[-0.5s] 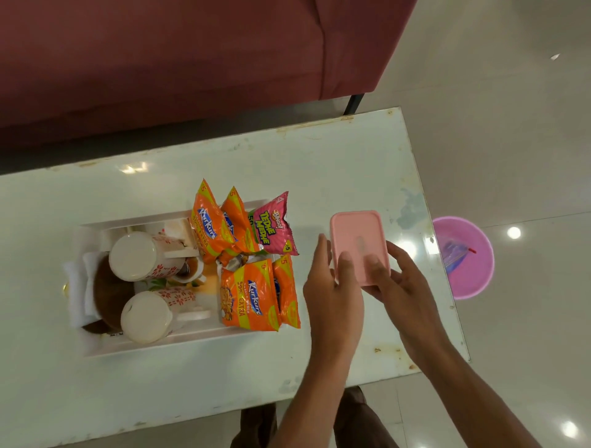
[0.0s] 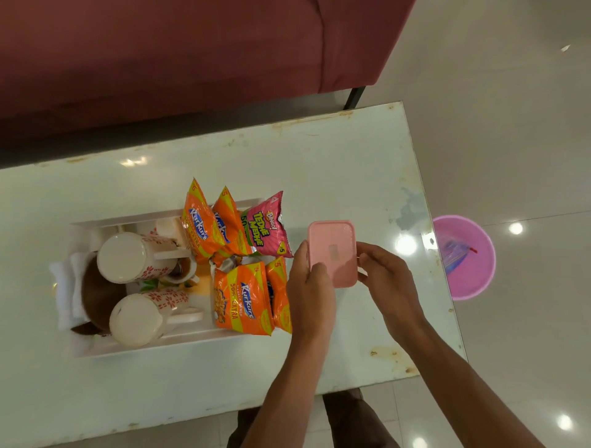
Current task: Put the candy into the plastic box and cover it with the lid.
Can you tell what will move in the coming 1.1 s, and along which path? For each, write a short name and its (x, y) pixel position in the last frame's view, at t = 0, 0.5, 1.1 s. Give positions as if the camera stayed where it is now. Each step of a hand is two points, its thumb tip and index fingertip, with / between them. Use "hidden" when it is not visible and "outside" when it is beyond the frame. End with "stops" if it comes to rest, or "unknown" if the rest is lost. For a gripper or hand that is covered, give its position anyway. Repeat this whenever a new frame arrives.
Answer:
left hand: (318, 267)/(316, 239) (329, 266)/(307, 235) (336, 262)/(301, 231)
right hand: (368, 263)/(346, 246) (354, 271)/(335, 247) (353, 265)/(351, 244)

